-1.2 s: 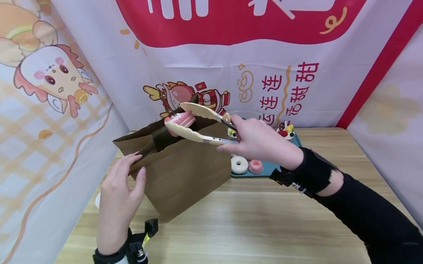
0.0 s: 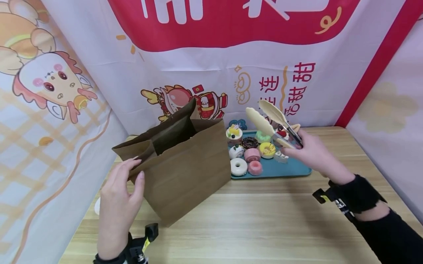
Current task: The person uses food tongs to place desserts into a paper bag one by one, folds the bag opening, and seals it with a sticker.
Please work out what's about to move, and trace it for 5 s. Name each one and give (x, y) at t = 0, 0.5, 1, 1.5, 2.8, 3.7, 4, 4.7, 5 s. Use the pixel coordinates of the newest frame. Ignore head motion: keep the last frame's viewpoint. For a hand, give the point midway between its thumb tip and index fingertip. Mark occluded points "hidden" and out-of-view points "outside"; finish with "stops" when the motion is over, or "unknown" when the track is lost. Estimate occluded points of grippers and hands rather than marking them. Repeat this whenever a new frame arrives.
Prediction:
food tongs with cream tips: (276, 128) (292, 151) (298, 162) (296, 165) (299, 157) (288, 132) (276, 124) (245, 114) (226, 119)
white decorated cake slice: (281, 155) (281, 155) (281, 155) (281, 155) (281, 141) (265, 117) (252, 107) (218, 96) (197, 102)
right hand: (282, 145) (300, 168) (305, 179) (304, 182) (306, 173) (293, 148) (283, 138) (256, 131) (242, 134)

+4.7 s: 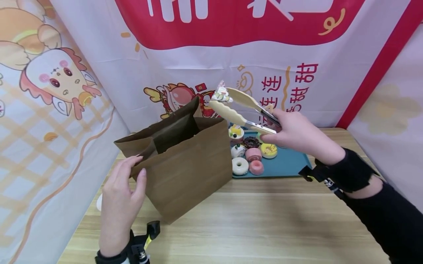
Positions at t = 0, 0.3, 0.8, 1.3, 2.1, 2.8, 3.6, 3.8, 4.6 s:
food tongs with cream tips: (248, 114) (230, 118) (209, 121) (205, 125) (252, 120) (271, 136) (278, 169) (278, 174) (274, 179)
white decorated cake slice: (221, 95) (201, 101) (177, 108) hidden hidden hidden hidden hidden hidden
right hand: (259, 130) (245, 133) (225, 134) (221, 131) (265, 137) (280, 154) (287, 184) (287, 187) (283, 194)

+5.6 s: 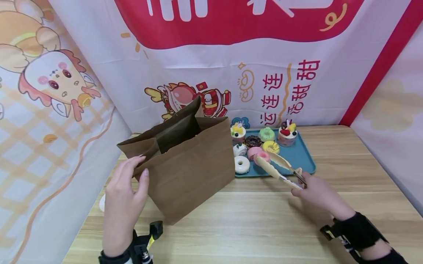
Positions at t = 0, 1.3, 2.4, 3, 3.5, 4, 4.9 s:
food tongs with cream tips: (282, 170) (274, 119) (221, 124) (216, 127) (250, 118) (280, 136) (287, 157)
small round pink dessert: (262, 158) (243, 102) (190, 114) hidden hidden hidden hidden
right hand: (291, 187) (280, 135) (242, 141) (236, 142) (263, 139) (288, 152) (296, 169)

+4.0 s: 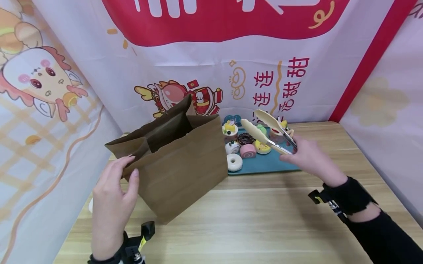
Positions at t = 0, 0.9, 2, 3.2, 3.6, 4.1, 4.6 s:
food tongs with cream tips: (271, 133) (279, 154) (274, 157) (272, 132) (263, 115) (237, 108) (216, 116)
yellow iced donut: (262, 147) (262, 147) (264, 145) (257, 118) (243, 99) (216, 91) (191, 104)
right hand: (279, 149) (288, 166) (282, 169) (279, 145) (270, 131) (251, 123) (234, 132)

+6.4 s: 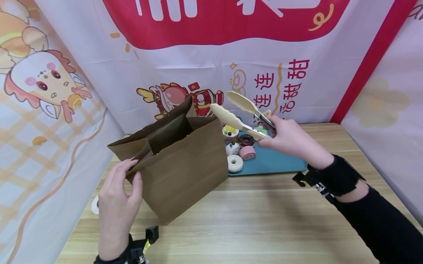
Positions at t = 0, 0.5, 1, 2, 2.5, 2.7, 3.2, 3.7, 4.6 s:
food tongs with cream tips: (246, 118) (261, 126) (261, 148) (261, 159) (261, 160) (260, 161) (264, 154) (268, 141) (254, 115)
pink swiss roll: (247, 153) (247, 153) (247, 153) (247, 153) (248, 151) (248, 151) (249, 144) (250, 130) (233, 102)
right hand: (259, 136) (270, 145) (272, 159) (270, 170) (269, 173) (270, 172) (274, 165) (276, 154) (264, 131)

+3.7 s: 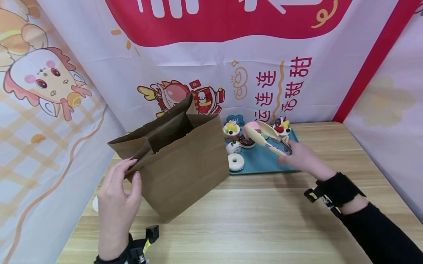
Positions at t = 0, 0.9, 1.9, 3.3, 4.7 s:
food tongs with cream tips: (270, 139) (256, 113) (220, 117) (251, 116) (255, 163)
pink swiss roll: (252, 129) (236, 100) (193, 105) hidden hidden
right hand: (277, 153) (266, 130) (237, 135) (263, 138) (267, 177)

